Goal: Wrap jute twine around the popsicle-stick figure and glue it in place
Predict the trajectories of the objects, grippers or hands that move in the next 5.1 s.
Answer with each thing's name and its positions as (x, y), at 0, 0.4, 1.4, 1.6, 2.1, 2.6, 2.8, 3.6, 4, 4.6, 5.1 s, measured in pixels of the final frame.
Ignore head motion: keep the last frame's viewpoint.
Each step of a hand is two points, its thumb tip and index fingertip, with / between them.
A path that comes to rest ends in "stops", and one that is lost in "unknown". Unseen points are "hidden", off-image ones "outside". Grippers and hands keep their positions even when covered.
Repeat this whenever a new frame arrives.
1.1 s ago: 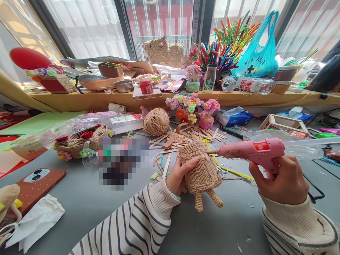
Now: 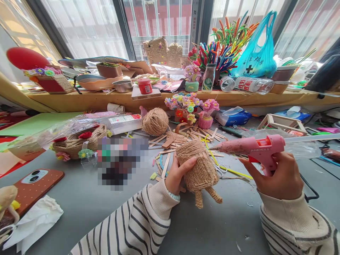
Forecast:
twine-wrapped figure: (197, 168) (185, 158) (196, 167) (198, 168) (194, 164) stops
pink hot glue gun: (254, 148) (242, 147) stops
short piece of jute twine: (236, 178) (236, 178) (227, 178) (228, 176) (242, 192) (256, 203) (254, 205) (235, 214) (233, 215) (247, 207) (228, 201)
left hand: (193, 157)/(190, 147) (175, 143)/(184, 142) (192, 153)/(195, 148) (195, 157)/(195, 147) (189, 151)/(196, 150) stops
right hand: (243, 156)/(260, 152) (238, 156)/(249, 149) (225, 177)/(231, 181) (225, 175)/(226, 171) (231, 169)/(219, 167) (228, 182)/(237, 184) (229, 182)/(237, 186) (219, 185)/(233, 188) (220, 194)/(229, 195) (230, 176)/(224, 176) (233, 188)/(233, 189)

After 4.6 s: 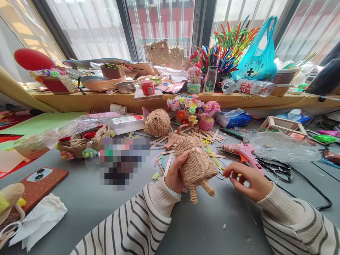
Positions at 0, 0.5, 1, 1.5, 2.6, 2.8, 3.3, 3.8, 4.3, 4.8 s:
twine-wrapped figure: (196, 164) (196, 164) (196, 163) (197, 164) (207, 179) stops
short piece of jute twine: (249, 208) (229, 202) (218, 187) (221, 170) (231, 165) (223, 173) (220, 173) (219, 174) (216, 174) (216, 174)
left hand: (189, 150)/(199, 150) (190, 151)/(199, 151) (189, 150)/(197, 151) (192, 152)/(198, 151) (214, 174)/(198, 153) (214, 174)/(198, 153) (214, 176)/(198, 153) (215, 177)/(199, 154) (209, 169)/(199, 154) (209, 170)/(199, 153)
right hand: (231, 178)/(225, 177) (234, 189)/(234, 190) (224, 187)/(221, 188) (235, 166)/(224, 174) (243, 169)/(237, 166) (235, 172)/(230, 171) (231, 173)/(225, 173) (234, 176)/(222, 175) (233, 178)/(221, 176) (232, 175)/(219, 175)

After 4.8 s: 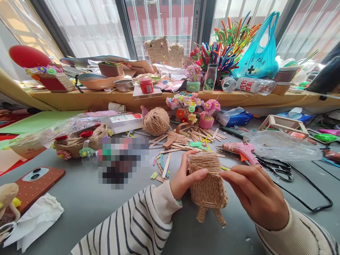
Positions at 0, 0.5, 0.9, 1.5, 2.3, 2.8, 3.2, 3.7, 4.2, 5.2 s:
left hand: (209, 170)/(199, 153) (208, 172)/(199, 153) (208, 172)/(198, 154) (209, 172)/(199, 153) (209, 171)/(200, 153) (207, 170)/(201, 154) (204, 169)/(210, 158) (200, 164)/(215, 167) (200, 164)/(216, 170) (201, 166)/(219, 167)
right hand: (232, 175)/(219, 175) (230, 175)/(219, 174) (228, 173)/(223, 173) (226, 173)/(223, 173) (227, 174)/(223, 173) (232, 174)/(226, 172) (235, 176)/(227, 172) (238, 178)/(228, 173) (238, 178)/(224, 174) (235, 180)/(225, 177)

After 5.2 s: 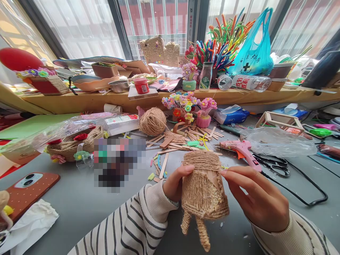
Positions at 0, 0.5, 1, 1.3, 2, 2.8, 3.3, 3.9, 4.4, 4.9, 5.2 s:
right hand: (231, 178)/(221, 176) (232, 178)/(221, 176) (232, 178)/(219, 175) (231, 178)/(218, 175) (231, 178)/(217, 173) (228, 177)/(216, 174) (228, 179)/(215, 168) (227, 180)/(213, 167) (227, 180)/(212, 167) (226, 179)/(212, 165) (227, 180)/(215, 165)

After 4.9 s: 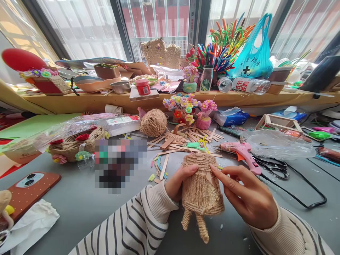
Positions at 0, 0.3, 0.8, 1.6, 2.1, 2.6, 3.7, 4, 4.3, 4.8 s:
twine-wrapped figure: (201, 184) (201, 184) (193, 171) (199, 180) (198, 179) (196, 176) (197, 179) stops
small silver scissors: hidden hidden (214, 168) (217, 168) (221, 174) (227, 161) (225, 181) (224, 182) (222, 181) (221, 182)
left hand: (199, 164)/(211, 163) (199, 164)/(212, 164) (186, 150)/(198, 154) (190, 164)/(195, 150) (190, 162)/(200, 153) (187, 163)/(191, 149) (191, 167)/(193, 147) (191, 169)/(195, 148) (190, 169)/(195, 148) (190, 166)/(196, 149)
right hand: (226, 181)/(213, 167) (227, 181)/(215, 166) (233, 163)/(228, 157) (220, 171)/(222, 172) (227, 179)/(228, 183) (223, 167)/(229, 174) (253, 195)/(237, 224) (251, 194)/(236, 226) (248, 197)/(233, 222) (242, 201)/(229, 221)

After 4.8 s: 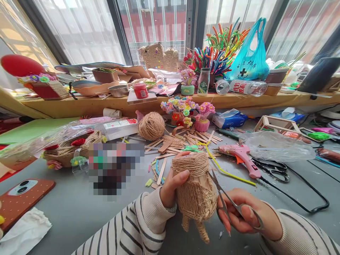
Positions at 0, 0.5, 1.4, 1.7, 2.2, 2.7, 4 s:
left hand: (187, 171)/(194, 153) (182, 165)/(203, 166) (187, 171)/(200, 154) (189, 174)/(198, 153) (189, 177)/(192, 150) (188, 173)/(189, 149) (187, 172)/(191, 151)
right hand: (240, 209)/(228, 229) (250, 219)/(235, 235) (251, 227)/(236, 231) (245, 227)/(235, 230) (234, 222)/(235, 218) (226, 212)/(234, 212) (226, 210)/(232, 216)

